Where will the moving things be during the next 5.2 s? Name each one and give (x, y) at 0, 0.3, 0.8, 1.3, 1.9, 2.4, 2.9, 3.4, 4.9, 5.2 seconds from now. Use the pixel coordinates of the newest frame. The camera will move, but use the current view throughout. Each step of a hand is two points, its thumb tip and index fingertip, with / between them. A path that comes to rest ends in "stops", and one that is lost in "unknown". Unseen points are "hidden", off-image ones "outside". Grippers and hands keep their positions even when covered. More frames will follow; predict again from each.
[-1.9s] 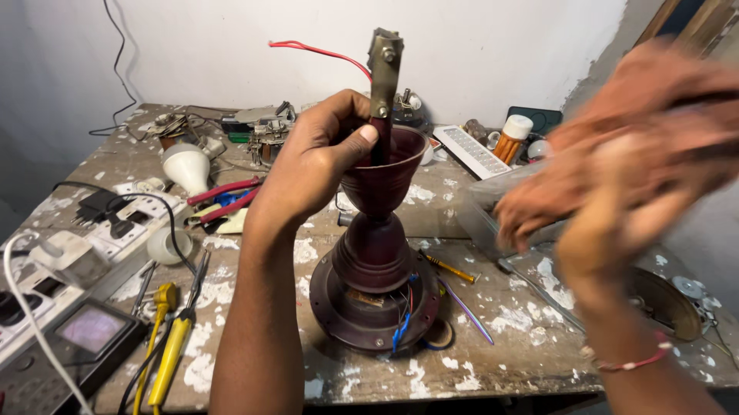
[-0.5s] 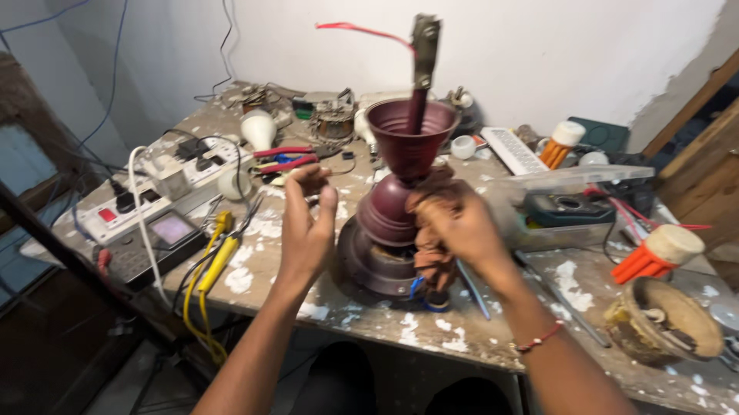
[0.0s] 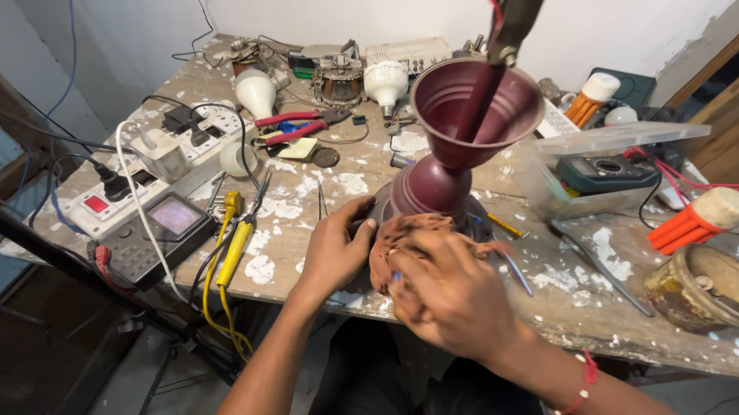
maroon ceiling fan motor with downrod: (435, 184) (432, 191) (432, 192) (440, 187) (449, 185) (438, 190) (437, 184) (442, 184) (454, 195) (441, 190)
brown cleaning cloth: (416, 248) (423, 253) (452, 270) (610, 240) (521, 250) (515, 236) (502, 205) (493, 197) (522, 244) (515, 241)
left hand: (376, 221)/(373, 194) (366, 225)/(365, 202) (367, 225)/(367, 201) (411, 238)/(385, 220) (455, 259)/(413, 184) (444, 261)/(404, 183) (437, 257)/(409, 180) (439, 257)/(416, 180) (450, 272)/(415, 194) (430, 265)/(403, 186)
right hand: (403, 292)/(398, 254) (394, 297)/(386, 253) (435, 325)/(428, 285) (637, 199)/(629, 183) (501, 221)/(497, 217) (500, 262)/(492, 252) (495, 261)/(473, 242) (498, 245)/(478, 226) (506, 287)/(498, 266) (501, 220)/(494, 201)

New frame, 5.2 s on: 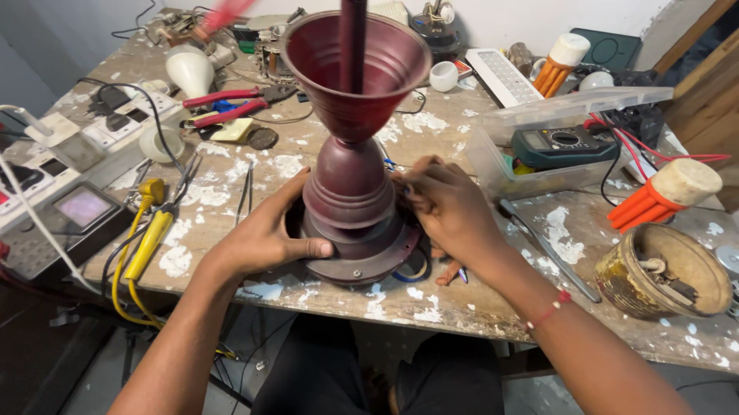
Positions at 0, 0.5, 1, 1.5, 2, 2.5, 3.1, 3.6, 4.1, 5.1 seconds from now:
maroon ceiling fan motor with downrod: (350, 171) (361, 181) (349, 174) (349, 178) (363, 174) (357, 174) (357, 174) (351, 180) stops
brown cleaning cloth: (430, 225) (456, 239) (392, 261) (396, 240) (434, 273) (398, 242) (382, 247) (337, 242) (384, 290) (476, 119)
left hand: (332, 254)/(315, 167) (341, 259)/(322, 173) (320, 233)/(320, 182) (318, 236)/(314, 182) (301, 253)/(293, 213) (294, 276)/(276, 196) (298, 282)/(262, 186) (293, 276)/(267, 194) (296, 289)/(270, 199) (269, 96)/(284, 49)
right hand: (415, 202)/(406, 181) (397, 280)/(398, 267) (304, 305)/(286, 276) (322, 305)/(317, 290) (391, 268)/(388, 248) (329, 298)/(312, 281) (329, 300)/(314, 280) (290, 301)/(281, 282) (338, 305)/(328, 289) (486, 27)/(491, 20)

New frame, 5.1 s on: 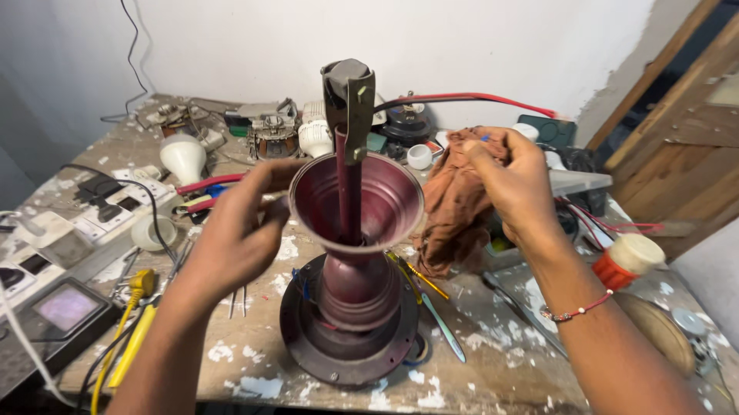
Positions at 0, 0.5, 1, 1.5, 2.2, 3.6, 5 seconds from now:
maroon ceiling fan motor with downrod: (357, 271) (357, 271) (357, 271) (357, 271) (346, 258) (359, 249) (343, 50)
brown cleaning cloth: (458, 202) (418, 188) (418, 151) stops
left hand: (285, 208)/(299, 167) (318, 133)/(331, 100) (306, 84)/(321, 77) (302, 109)/(315, 76) (306, 77)/(299, 70) (268, 216)/(264, 235) outside/(258, 17)
right hand: (469, 144)/(472, 136) (409, 156)/(412, 132) (431, 156)/(408, 132) (408, 147)/(370, 85) (329, 123)/(340, 128) (410, 99)/(410, 116) outside

